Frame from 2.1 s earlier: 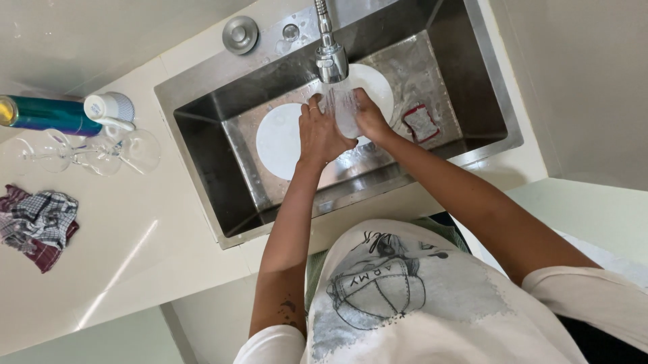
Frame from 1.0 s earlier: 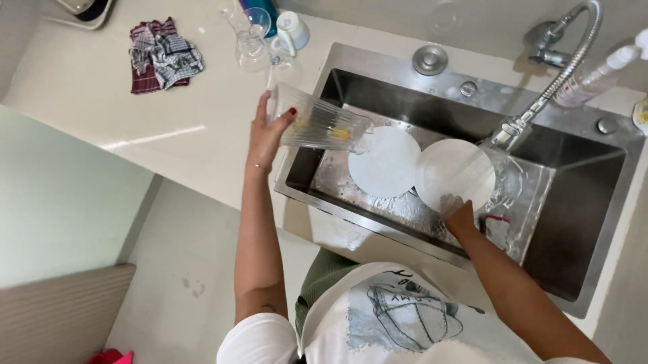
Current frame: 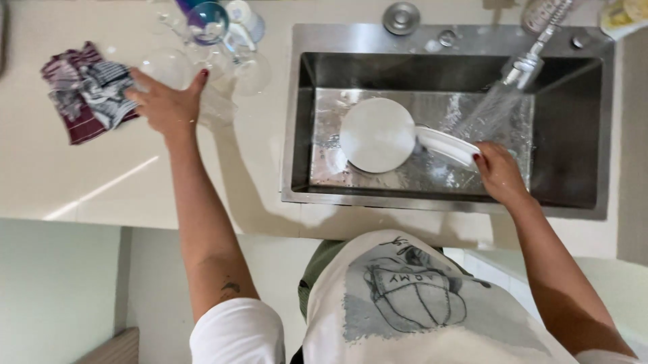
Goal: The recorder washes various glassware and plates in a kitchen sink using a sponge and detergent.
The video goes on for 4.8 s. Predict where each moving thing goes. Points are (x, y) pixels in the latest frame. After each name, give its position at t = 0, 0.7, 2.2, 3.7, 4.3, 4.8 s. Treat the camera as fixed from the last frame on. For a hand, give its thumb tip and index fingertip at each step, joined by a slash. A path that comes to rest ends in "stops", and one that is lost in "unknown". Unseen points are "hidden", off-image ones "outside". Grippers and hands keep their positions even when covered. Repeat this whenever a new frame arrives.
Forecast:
ribbed clear glass pitcher: (184, 86) (321, 100) stops
white plate: (446, 147) (411, 144) (420, 144) (397, 159) (393, 170) (397, 172)
red and white sponge: (502, 180) (511, 179) (425, 124) outside outside outside
left hand: (207, 78)/(127, 72) (405, 142)/(395, 145) (399, 121)/(403, 135) (352, 140)/(360, 143) (352, 146)/(362, 152) (358, 147)/(367, 154)
right hand: (477, 155)/(474, 147) (506, 190)/(510, 163) (426, 116)/(427, 99) outside outside outside

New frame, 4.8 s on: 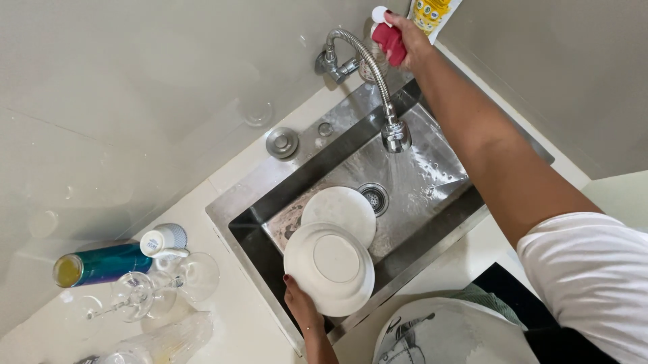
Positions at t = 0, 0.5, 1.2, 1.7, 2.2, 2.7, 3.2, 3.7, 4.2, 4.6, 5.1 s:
white plate: (329, 269) (331, 270) (321, 268) (323, 267) (320, 265) (320, 260) (332, 231) (325, 225) (324, 222) (322, 224) (335, 230)
red and white sponge: (389, 42) (387, 46) (396, 126) (370, 169) (370, 179) (361, 185) (319, 211) (315, 216) (337, 218) (339, 239) (316, 239)
left hand: (284, 276)/(301, 270) (285, 278)/(303, 272) (277, 279)/(294, 275) (279, 280)/(296, 273) (277, 277)/(295, 273) (278, 274)/(299, 271) (303, 238)/(324, 242) (295, 227)/(314, 238) (279, 223)/(296, 211) (276, 230)/(292, 217) (288, 231)/(305, 222)
right hand: (386, 13)/(382, 23) (384, 17)/(381, 29) (388, 111)/(381, 117) (362, 159)/(357, 160) (361, 176)/(357, 172) (356, 169)/(349, 181) (315, 230)/(304, 218) (314, 218)/(307, 204) (328, 236)/(316, 222) (333, 253)/(321, 244) (317, 246)/(300, 232)

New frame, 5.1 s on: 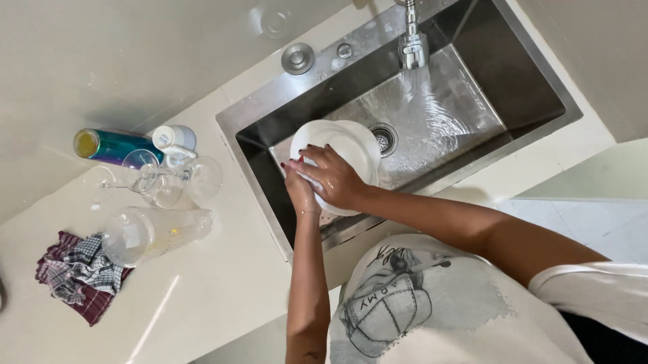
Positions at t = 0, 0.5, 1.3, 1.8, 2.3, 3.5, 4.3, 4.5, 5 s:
white plate: (332, 167) (320, 158) (333, 163) (334, 170) (310, 175) (357, 156) (365, 159) stops
white plate: (357, 147) (357, 147) (357, 147) (357, 147) (357, 147) (312, 162) (279, 183) (322, 179) (328, 161)
red and white sponge: (309, 172) (337, 150) (354, 100) (341, 199) (339, 160) (366, 167) (285, 195) (302, 153) (328, 176)
left hand: (283, 162)/(303, 155) (262, 169)/(277, 154) (262, 175)/(278, 160) (306, 180)/(321, 176) (281, 184)/(300, 176) (311, 179)/(302, 177) (271, 201)/(260, 190) (303, 189)/(297, 180) (290, 171)/(298, 161)
right hand: (309, 179)/(292, 162) (328, 159)/(319, 142) (335, 112)/(341, 97) (348, 213)/(328, 197) (334, 182)/(319, 163) (376, 170)/(373, 163) (306, 172)/(301, 152) (303, 161)/(296, 133) (332, 185)/(319, 158)

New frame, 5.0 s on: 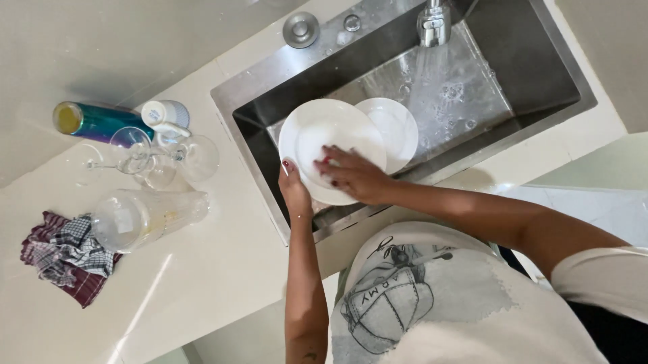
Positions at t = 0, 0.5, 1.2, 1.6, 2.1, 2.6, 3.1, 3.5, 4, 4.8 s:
white plate: (332, 152) (338, 149) (328, 153) (318, 158) (325, 162) (341, 163) (398, 137) (405, 140) (386, 136) (385, 130)
red and white sponge: (330, 167) (334, 173) (306, 146) (337, 162) (344, 117) (365, 36) stops
left hand: (287, 161)/(295, 150) (284, 149)/(307, 143) (296, 156)/(311, 150) (273, 166)/(290, 153) (275, 163)/(289, 154) (293, 158)/(308, 149) (358, 151)/(352, 148) (429, 113)/(420, 87) (355, 106)/(349, 122) (426, 118)/(420, 91)
right hand: (331, 175)/(317, 147) (344, 192)/(319, 171) (310, 156)/(291, 143) (337, 166)/(324, 153) (337, 120)/(333, 104) (371, 80)/(368, 75) (423, 103)/(417, 107) (433, 114)/(425, 113) (398, 103)/(409, 89) (440, 109)/(429, 112)

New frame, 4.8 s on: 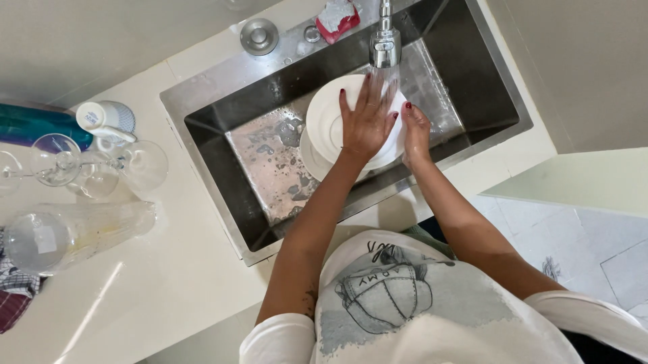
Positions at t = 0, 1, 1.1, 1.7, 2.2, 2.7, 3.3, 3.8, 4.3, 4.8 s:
white plate: (354, 121) (345, 123) (347, 123) (356, 130) (368, 123) (370, 133) (365, 115) (345, 123) (359, 124) (358, 116)
left hand: (393, 112)/(389, 84) (305, 141)/(310, 139) (307, 139)/(312, 138) (315, 142)/(319, 144) (334, 133)/(346, 127) (332, 148)/(341, 146) (327, 135)/(320, 123) (308, 138)/(304, 129) (341, 141)/(336, 138) (339, 126)/(329, 118)
right hand: (406, 104)/(396, 107) (385, 57)/(391, 31) (376, 58)/(383, 31) (373, 104)/(378, 96) (368, 161)/(352, 144) (402, 133)/(416, 103) (398, 128)/(403, 111) (377, 106)/(372, 112) (386, 103)/(381, 109) unknown

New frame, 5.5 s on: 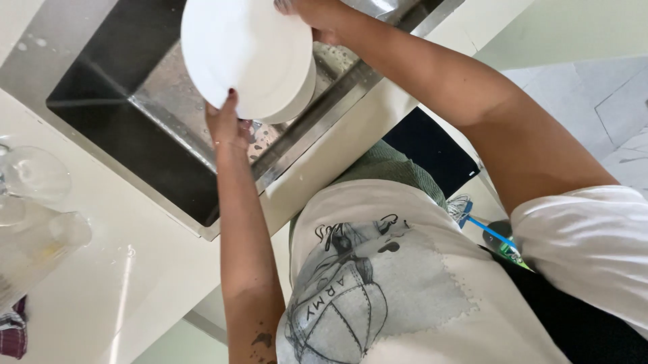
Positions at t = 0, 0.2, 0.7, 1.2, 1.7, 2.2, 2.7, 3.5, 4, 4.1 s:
white plate: (280, 91) (280, 91) (280, 91) (280, 91) (280, 91) (280, 91) (272, 77) (267, 99) (268, 112) (268, 117)
white plate: (247, 51) (256, 31) (267, 10) (253, 56) (299, 30) (275, 39) (153, 188) (152, 262) (143, 269) (135, 281)
left hand: (235, 92)/(220, 88) (278, 90)/(266, 83) (261, 53)/(246, 44) (229, 90)/(233, 84) (349, 31)/outside (221, 40)/(219, 44) (158, 222)/(143, 231) (198, 281)/(195, 278) (211, 275)/(180, 282) (200, 279)/(174, 287)
right hand: outside/(268, 15) outside/(281, 6) outside (298, 56)/(283, 11) outside outside (305, 65)/(312, 33) (315, 58)/(312, 44) (313, 64)/(307, 50) (311, 67)/(304, 53)

